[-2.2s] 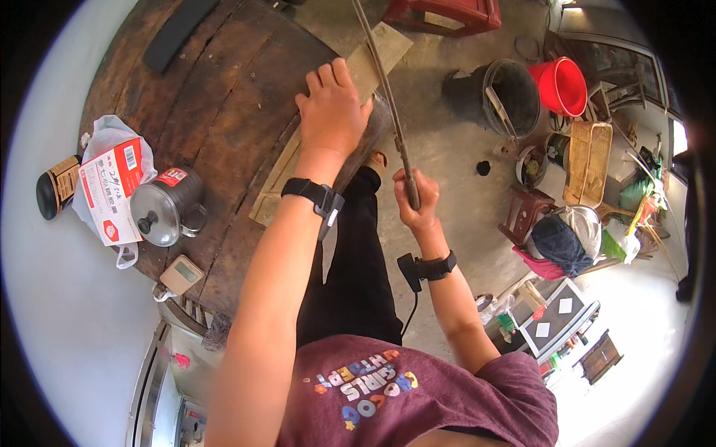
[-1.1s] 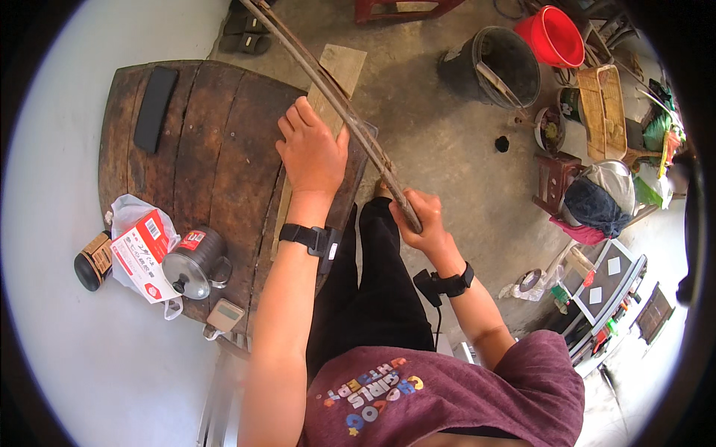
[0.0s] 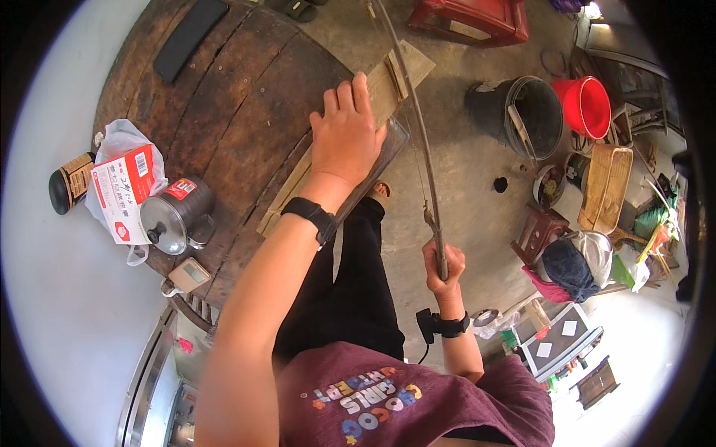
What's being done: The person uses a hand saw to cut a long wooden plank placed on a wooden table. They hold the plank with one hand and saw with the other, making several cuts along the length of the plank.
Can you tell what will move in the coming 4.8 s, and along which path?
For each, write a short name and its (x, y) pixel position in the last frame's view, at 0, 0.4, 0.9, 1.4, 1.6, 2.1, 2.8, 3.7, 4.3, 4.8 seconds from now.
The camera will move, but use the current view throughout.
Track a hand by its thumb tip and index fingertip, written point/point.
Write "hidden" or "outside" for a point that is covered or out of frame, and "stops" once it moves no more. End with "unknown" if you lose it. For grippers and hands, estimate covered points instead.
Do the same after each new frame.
metal hacksaw: (420, 125) (415, 91) (439, 103) (439, 132) (443, 137) (427, 83) (436, 106) (429, 127) (445, 95) (471, 112)
long light wooden plank: (377, 98) (379, 100) (386, 102) (390, 96) (387, 95) (389, 101) (399, 107) (396, 99) (404, 102) (393, 96)
left hand: (379, 125)/(357, 75) (381, 130)/(358, 77) (382, 128)/(369, 77) (389, 123)/(370, 74) (394, 122)/(369, 76) (394, 128)/(368, 83) (398, 129)/(385, 84) (398, 127)/(379, 83) (399, 128)/(384, 82) (396, 122)/(374, 80)
right hand: (428, 251)/(429, 255) (418, 186)/(418, 187) (413, 182)/(414, 193) (413, 243)/(414, 245) (423, 249)/(422, 257) (417, 178)/(416, 184) (403, 190)/(403, 196) (403, 234)/(404, 237) (417, 186)/(414, 196) (456, 242)/(450, 249)

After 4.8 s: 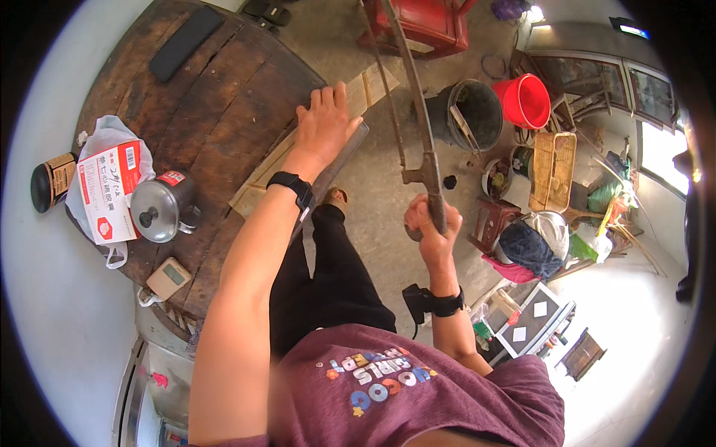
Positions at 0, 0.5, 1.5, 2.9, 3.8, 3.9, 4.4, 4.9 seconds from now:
metal hacksaw: (417, 101) (433, 75) (426, 63) (374, 71) (357, 95) (362, 113) (354, 103) (360, 115)
long light wooden plank: (354, 98) (331, 102) (288, 160) (323, 114) stops
left hand: (357, 120)/(339, 85) (344, 114)/(319, 85) (333, 97)/(320, 88) (332, 145)/(307, 103) (326, 141)/(306, 104) stops
right hand: (417, 202)/(413, 211) (444, 165)/(436, 173) (453, 143)/(446, 154) (420, 185)/(420, 193) (374, 192)/(377, 197) (375, 220)/(378, 222) (367, 193)/(369, 197) (370, 213)/(372, 215)

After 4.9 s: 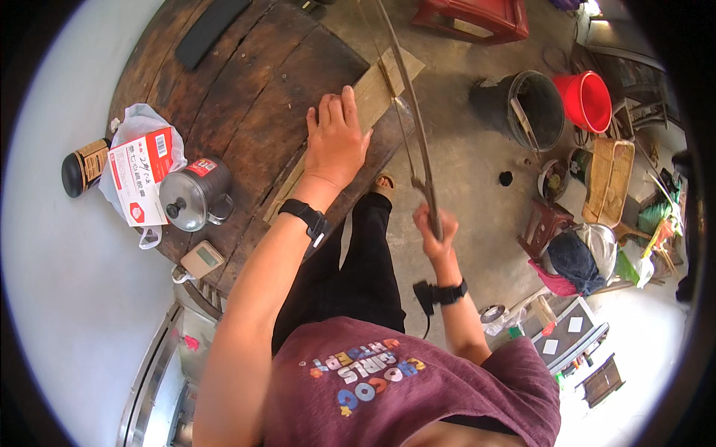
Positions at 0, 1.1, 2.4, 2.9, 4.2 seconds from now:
metal hacksaw: (412, 103) (437, 86) (421, 113) (420, 119) (413, 102)
long light wooden plank: (367, 101) (381, 111) (379, 107) stops
left hand: (368, 129)/(347, 86) (374, 143)/(364, 94) (373, 137)/(360, 91) stops
right hand: (416, 212)/(418, 214) (416, 177)/(407, 191) (407, 210)/(408, 216) (411, 206)/(412, 214) (411, 205)/(415, 205)

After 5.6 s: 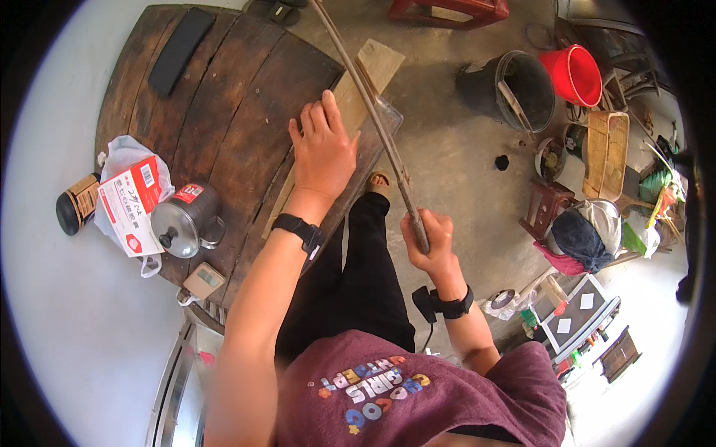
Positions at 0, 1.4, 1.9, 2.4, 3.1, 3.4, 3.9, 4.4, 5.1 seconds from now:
metal hacksaw: (371, 112) (376, 94) (408, 87) (402, 87) (398, 70) (404, 59) (392, 73) (391, 83) (413, 109)
right hand: (399, 222)/(412, 225) (418, 199)/(435, 206) (439, 195)/(439, 204) (440, 202)/(445, 207) (451, 172)/(455, 182) (466, 160)/(462, 179) (454, 194)/(460, 204) (455, 201)/(461, 205) (475, 237)/(478, 234)

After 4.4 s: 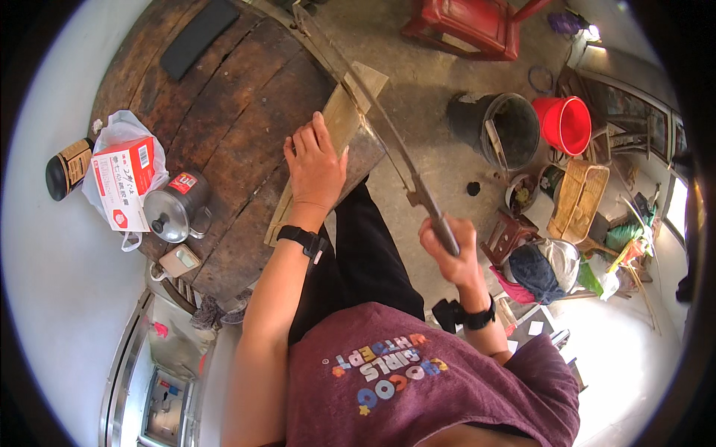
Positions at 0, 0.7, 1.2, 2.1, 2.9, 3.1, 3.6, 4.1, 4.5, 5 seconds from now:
metal hacksaw: (387, 121) (400, 145) (431, 128) (388, 119) (396, 149) (384, 98) (394, 128) (401, 106) (391, 101) (401, 130)
long light wooden plank: (338, 117) (343, 122) (343, 121) (355, 110) stops
left hand: (344, 149)/(317, 113) (347, 151)/(323, 113) (347, 148)/(324, 111) (358, 134)/(337, 91) stops
right hand: (419, 235)/(423, 237) (430, 264)/(434, 262) (437, 248)/(438, 245) (396, 215)/(400, 218) (408, 260)/(410, 261) (394, 193)/(396, 200) (401, 241)/(402, 244) (399, 204)/(402, 207) (396, 185)/(399, 188) (411, 241)/(410, 244)

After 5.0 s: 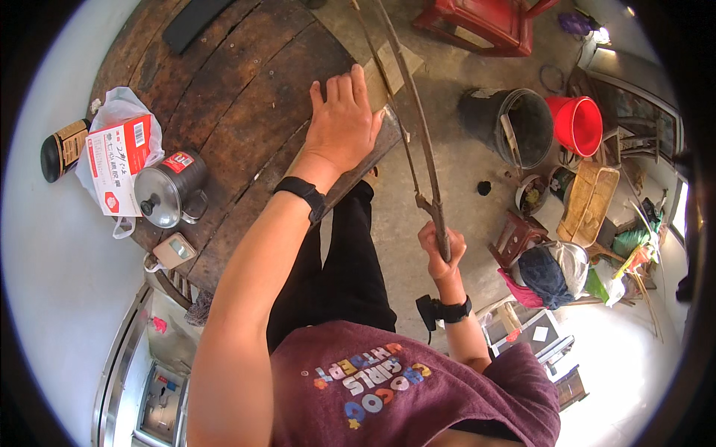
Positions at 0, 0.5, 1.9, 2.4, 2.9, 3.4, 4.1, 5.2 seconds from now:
right hand: (427, 235)/(426, 238) (426, 220)/(429, 221) (430, 216)/(433, 222) (429, 216)/(431, 221) (419, 209)/(423, 214) (418, 232)/(421, 234) (414, 212)/(415, 218) (415, 246)/(415, 251)

